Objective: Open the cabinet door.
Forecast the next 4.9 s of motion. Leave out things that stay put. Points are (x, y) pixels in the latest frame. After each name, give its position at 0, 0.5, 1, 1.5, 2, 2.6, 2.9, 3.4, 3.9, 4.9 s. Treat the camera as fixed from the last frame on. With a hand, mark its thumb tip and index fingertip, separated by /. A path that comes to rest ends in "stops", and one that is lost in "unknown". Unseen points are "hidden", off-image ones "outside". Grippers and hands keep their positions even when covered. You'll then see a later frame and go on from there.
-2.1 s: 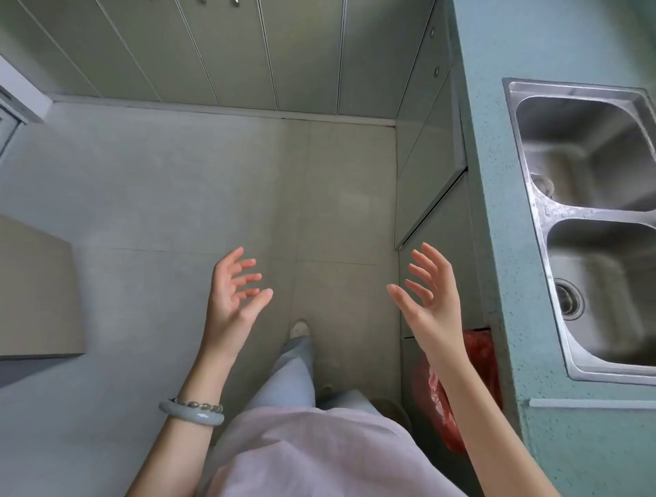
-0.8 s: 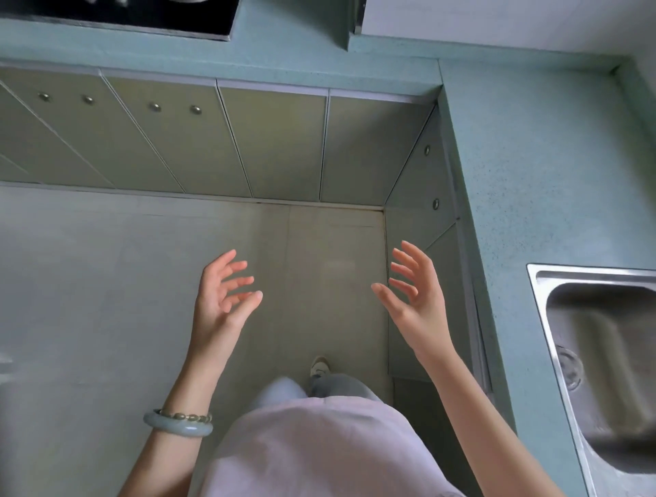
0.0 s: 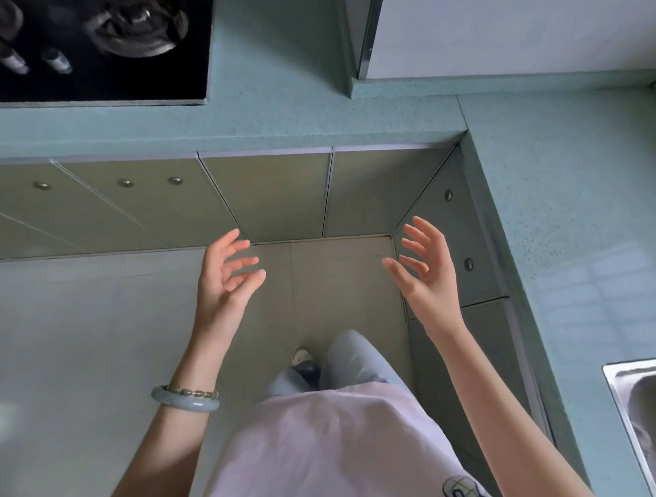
olive green cabinet door: (275, 197) (275, 197) (275, 197) (275, 197) (275, 197) (275, 197) (275, 197) (278, 200) (287, 229) (227, 269)
left hand: (262, 273)/(242, 232) (276, 184)/(258, 155) (276, 148)/(256, 126) (260, 148)/(246, 124) (291, 184)/(276, 161) (287, 186)/(280, 160) (303, 194)/(295, 171) (314, 157)/(314, 147) (304, 214)/(305, 196) (179, 267)/(161, 258)
right hand: (386, 258)/(412, 220) (380, 170)/(401, 138) (371, 138)/(386, 108) (356, 148)/(372, 122) (364, 177)/(381, 156) (356, 188)/(371, 168) (352, 192)/(367, 173) (355, 182)/(365, 161) (343, 202)/(325, 182) (211, 236)/(175, 230)

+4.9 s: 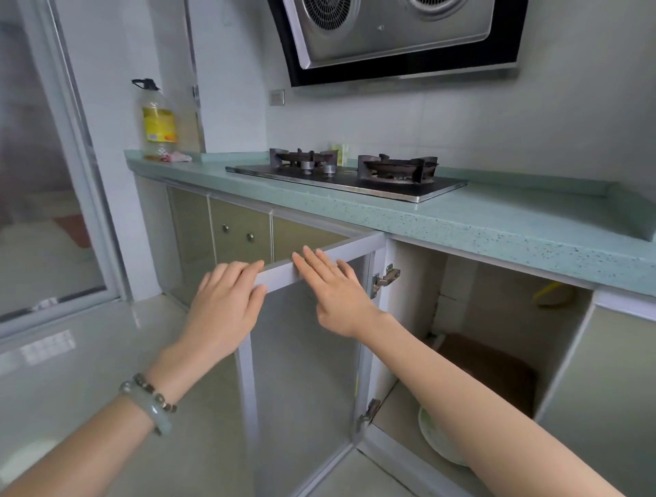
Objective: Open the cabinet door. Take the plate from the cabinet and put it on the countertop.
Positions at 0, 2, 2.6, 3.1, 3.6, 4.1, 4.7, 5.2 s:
olive green cabinet door: (305, 374) (302, 410) stops
olive green cabinet door: (610, 400) hidden hidden outside stops
left hand: (259, 283)/(256, 268) outside unknown
right hand: (325, 299)/(296, 252) outside unknown

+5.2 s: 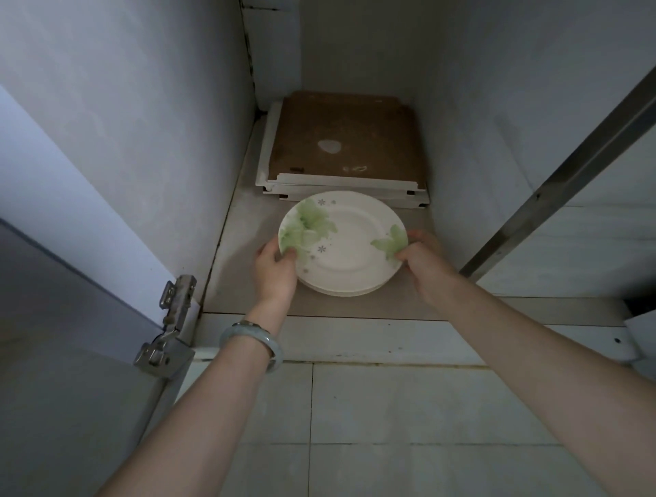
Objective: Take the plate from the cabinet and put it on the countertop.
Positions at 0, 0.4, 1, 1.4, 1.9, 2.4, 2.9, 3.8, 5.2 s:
white plate with green flowers: (342, 242) (336, 270) (470, 357) hidden hidden hidden hidden hidden hidden
left hand: (291, 249)/(291, 233) (267, 279)/(268, 264) (273, 409)/(261, 346) unknown
right hand: (393, 261)/(390, 240) (397, 275)/(400, 256) (655, 369)/(653, 311) unknown

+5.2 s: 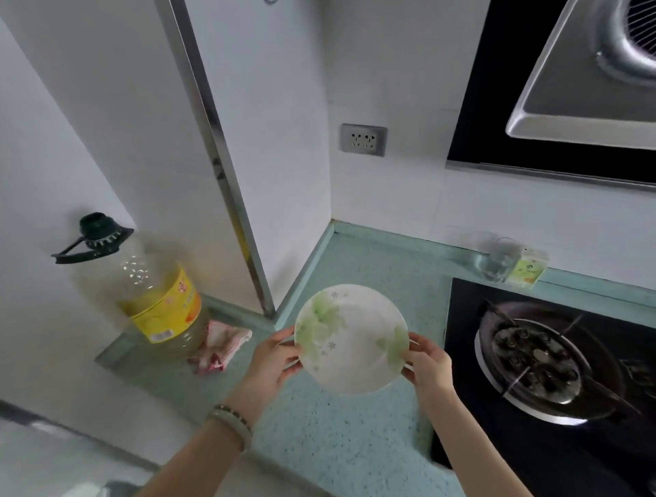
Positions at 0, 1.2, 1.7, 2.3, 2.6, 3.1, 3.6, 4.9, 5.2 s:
white plate with green flowers: (352, 338) (356, 261) (354, 253) (353, 248) (353, 248) hidden hidden hidden hidden
left hand: (304, 354)/(304, 328) (332, 275)/(333, 268) (332, 268)/(332, 259) (376, 243)/(371, 201) (419, 275)/(425, 217) outside unknown
right hand: (399, 358)/(401, 336) (388, 269)/(389, 262) (388, 260)/(392, 252) (419, 253)/(451, 220) (484, 314)/(551, 278) unknown

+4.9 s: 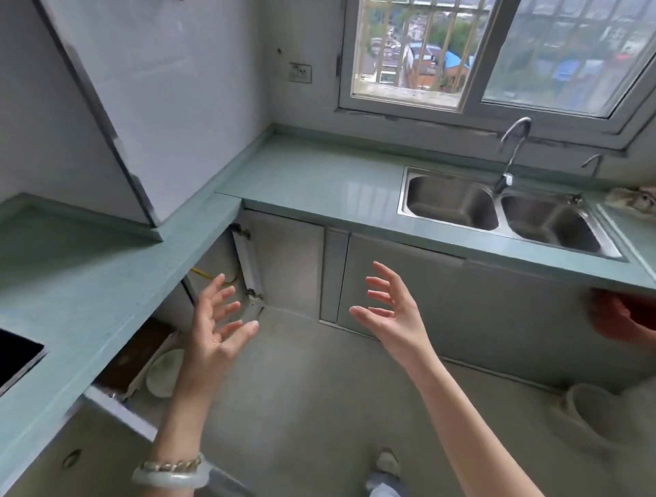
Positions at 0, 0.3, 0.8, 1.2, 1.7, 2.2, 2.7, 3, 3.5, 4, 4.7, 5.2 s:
white plate with green flowers: (167, 373) (167, 373) (167, 373) (167, 373) (167, 373) (167, 373) (167, 373) (180, 371) (183, 369) (186, 364) (192, 355) (239, 316)
left hand: (259, 323)/(227, 276) (245, 280)/(208, 253) (217, 299)/(169, 298) (179, 310)/(137, 316) (185, 334)/(160, 339) (185, 387)/(169, 392) (171, 391)/(159, 401) (172, 392)/(166, 391) (172, 389)/(164, 392) (173, 395)/(163, 394) (188, 397)/(176, 394) (244, 373)/(224, 380)
right hand: (351, 309)/(370, 262) (314, 244)/(316, 208) (252, 256)/(234, 230) (208, 270)/(191, 251) (201, 308)/(190, 301) (200, 342)/(194, 337) (188, 354)/(183, 352) (188, 352)/(182, 352) (187, 352)/(186, 356) (190, 348)/(183, 352) (199, 341)/(194, 342) (232, 309)/(224, 314)

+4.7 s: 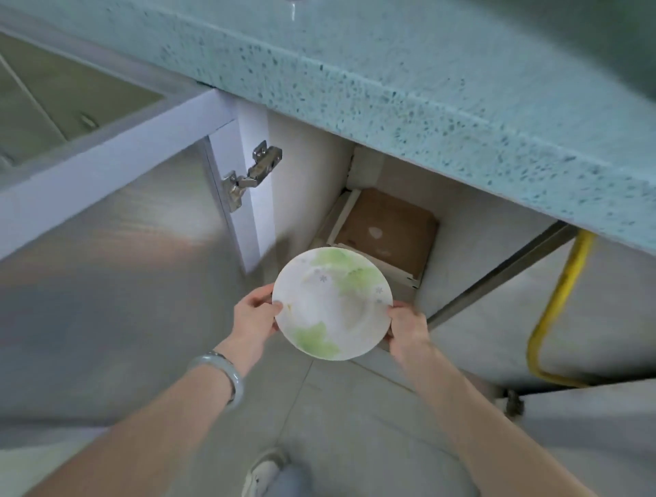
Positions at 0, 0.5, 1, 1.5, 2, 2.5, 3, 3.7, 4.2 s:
white plate with green flowers: (332, 303) hidden hidden hidden hidden hidden outside outside outside
left hand: (279, 311)/(284, 290) outside unknown
right hand: (386, 313)/(384, 305) (469, 489)/(431, 411) unknown

